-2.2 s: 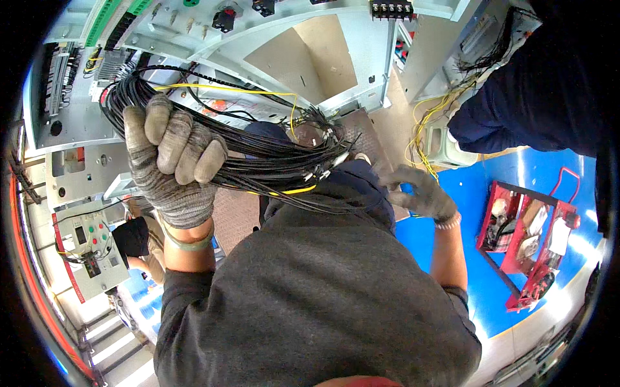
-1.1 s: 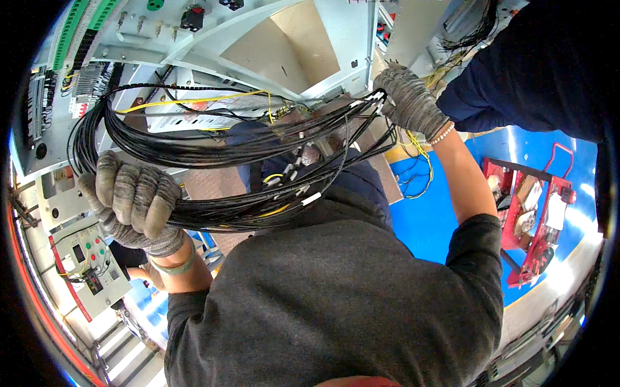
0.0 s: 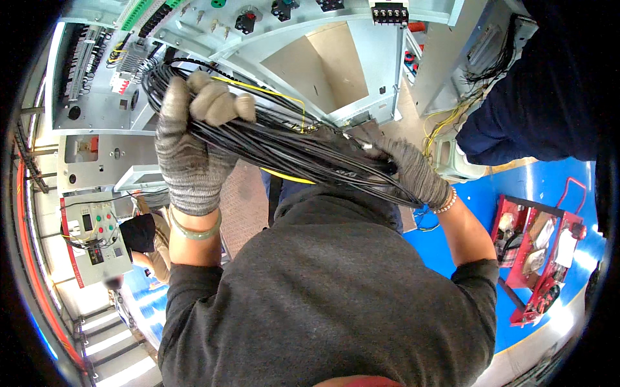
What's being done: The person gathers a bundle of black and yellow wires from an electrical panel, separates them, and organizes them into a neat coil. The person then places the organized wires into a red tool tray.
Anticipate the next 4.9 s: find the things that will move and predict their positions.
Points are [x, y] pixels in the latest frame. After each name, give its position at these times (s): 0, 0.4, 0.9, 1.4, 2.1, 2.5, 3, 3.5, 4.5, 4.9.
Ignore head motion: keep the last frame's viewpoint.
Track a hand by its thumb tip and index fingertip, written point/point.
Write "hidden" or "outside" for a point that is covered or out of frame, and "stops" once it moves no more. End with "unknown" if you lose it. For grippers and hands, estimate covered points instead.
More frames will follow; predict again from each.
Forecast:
bundle of black and yellow wires: [271, 147] [269, 138] [257, 132] [238, 123] [232, 132] [211, 139] [206, 135] [200, 138] [194, 148] [202, 157]
left hand: [171, 85]/[192, 89] [208, 115]/[226, 88] [228, 117]/[246, 105] [266, 145]/[277, 118] [248, 163]/[267, 141] [210, 170]/[222, 166] [175, 156]/[168, 143] [172, 161]/[179, 149] [142, 149]/[166, 154] [166, 145]/[185, 149]
right hand: [370, 180]/[365, 148] [385, 146]/[392, 122] [318, 146]/[321, 121] [315, 126]/[323, 115] [327, 107]/[333, 107] [339, 92]/[347, 96] [329, 100]/[332, 91] [303, 144]/[305, 120] [291, 160]/[268, 146] [289, 180]/[260, 166]

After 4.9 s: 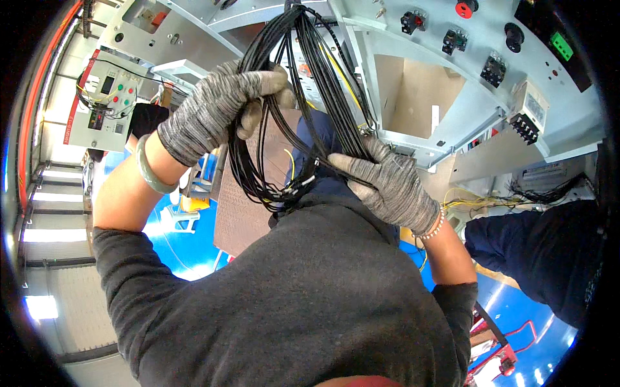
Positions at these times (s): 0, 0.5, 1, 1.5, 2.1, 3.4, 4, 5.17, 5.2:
bundle of black and yellow wires: [295, 111] [289, 112] [279, 100] [284, 105] [291, 118] [285, 98] [285, 105] [308, 101] [309, 102]
left hand: [275, 76]/[282, 91] [266, 72]/[278, 77] [256, 33]/[279, 49] [266, 45]/[284, 64] [261, 58]/[276, 69] [262, 45]/[267, 81] [282, 73]/[275, 93] [244, 48]/[267, 50] [246, 47]/[269, 49]
right hand: [355, 187]/[340, 157] [346, 151]/[345, 142] [306, 118]/[311, 92] [315, 114]/[325, 97] [303, 88]/[316, 74] [292, 119]/[284, 121] [310, 90]/[323, 77] [392, 149]/[394, 143] [395, 149]/[398, 144]

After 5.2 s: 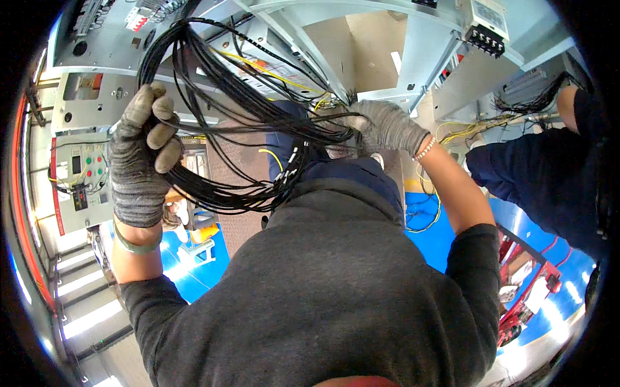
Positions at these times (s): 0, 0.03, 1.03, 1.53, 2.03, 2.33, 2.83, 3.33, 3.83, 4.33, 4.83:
bundle of black and yellow wires: [232, 111] [234, 111] [295, 135] [322, 152] [330, 158] [332, 159] [350, 164] [367, 179] [368, 175] [366, 177] [376, 171]
left hand: [142, 99]/[163, 88] [143, 97]/[165, 86] [130, 102]/[154, 89] [132, 102]/[154, 92] [136, 93]/[156, 86] [137, 92]/[156, 88] [135, 93]/[156, 84] [138, 84]/[151, 87] [142, 81]/[154, 86] stops
right hand: [348, 116]/[349, 108] [352, 115]/[354, 107] [426, 145]/[433, 117] [458, 147]/[452, 118] [473, 173]/[460, 134] [472, 166]/[471, 135] [491, 187]/[490, 142] [507, 219]/[505, 151] [522, 197]/[522, 155] [531, 190]/[539, 148] [543, 174]/[533, 143]

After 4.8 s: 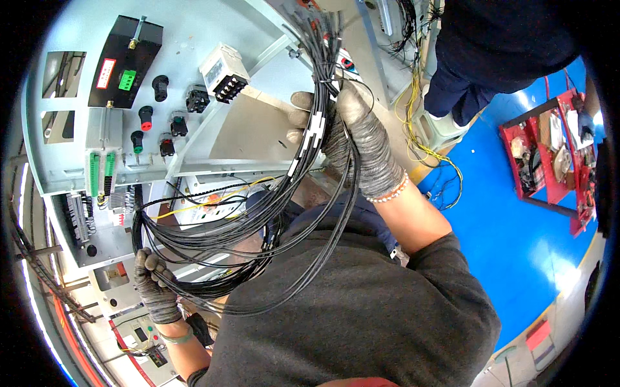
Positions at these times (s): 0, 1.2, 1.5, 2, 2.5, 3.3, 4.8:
bundle of black and yellow wires: [237, 230] [201, 242] [203, 233] [202, 252] [181, 242] [180, 249] [198, 261]
left hand: [137, 254]/[143, 251] [122, 252]/[130, 243] [127, 242]/[134, 236] [138, 232]/[145, 224] [133, 243]/[141, 235] [130, 249]/[140, 240] [130, 264]/[140, 254]
right hand: [345, 92]/[315, 89] [286, 205]/[279, 196] [305, 171]/[306, 169] [383, 113]/[383, 124] [229, 187]/[229, 184] [236, 261]/[222, 252] [292, 225]/[282, 230]

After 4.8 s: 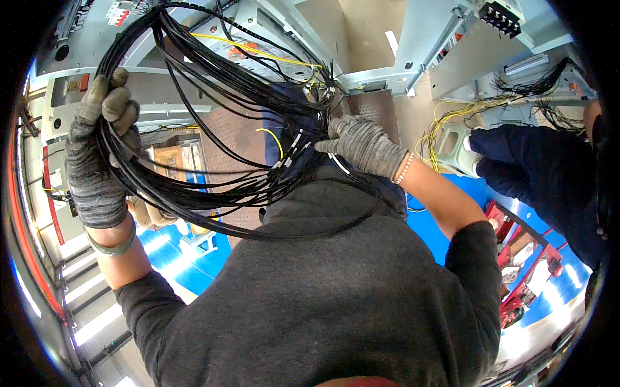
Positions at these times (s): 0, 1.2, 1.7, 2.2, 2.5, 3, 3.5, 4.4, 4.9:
bundle of black and yellow wires: [218, 126] [259, 78] [227, 109] [212, 107] [202, 114] [206, 106] [210, 110] [199, 111] [176, 95]
left hand: [96, 89]/[126, 71] outside [152, 38]/[190, 26] [125, 68]/[166, 52] [125, 71]/[155, 69] [123, 81]/[135, 91] [123, 89]/[136, 95] [128, 104]/[140, 102] [144, 95]/[161, 109]
right hand: [347, 149]/[331, 145] [541, 309]/[538, 294] [435, 149]/[425, 135] [206, 42]/[224, 44] [170, 74]/[201, 89] [255, 42]/[261, 48] [312, 63]/[311, 53] [349, 86]/[335, 61] [186, 45]/[220, 57]

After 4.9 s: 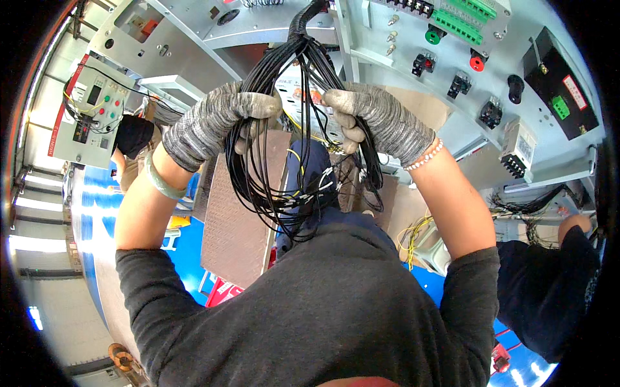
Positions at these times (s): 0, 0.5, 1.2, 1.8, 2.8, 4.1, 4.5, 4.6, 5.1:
bundle of black and yellow wires: [295, 121] [280, 124] [244, 129] [261, 122] [274, 132] [303, 117] [300, 113] [299, 112] [308, 125]
left hand: [272, 102]/[267, 119] [232, 90]/[227, 82] [163, 146]/[162, 127] [240, 202]/[239, 188] [253, 43]/[254, 54] [226, 68]/[228, 47] [256, 89]/[255, 51] [257, 94]/[258, 50] [299, 119]/[286, 109]
right hand: [331, 94]/[340, 115] [351, 81]/[358, 87] [389, 62]/[383, 70] [386, 62]/[381, 69] [342, 68]/[344, 88] [393, 144]/[382, 120] [396, 127]/[395, 121] [394, 125]/[392, 109] [385, 104]/[383, 102]

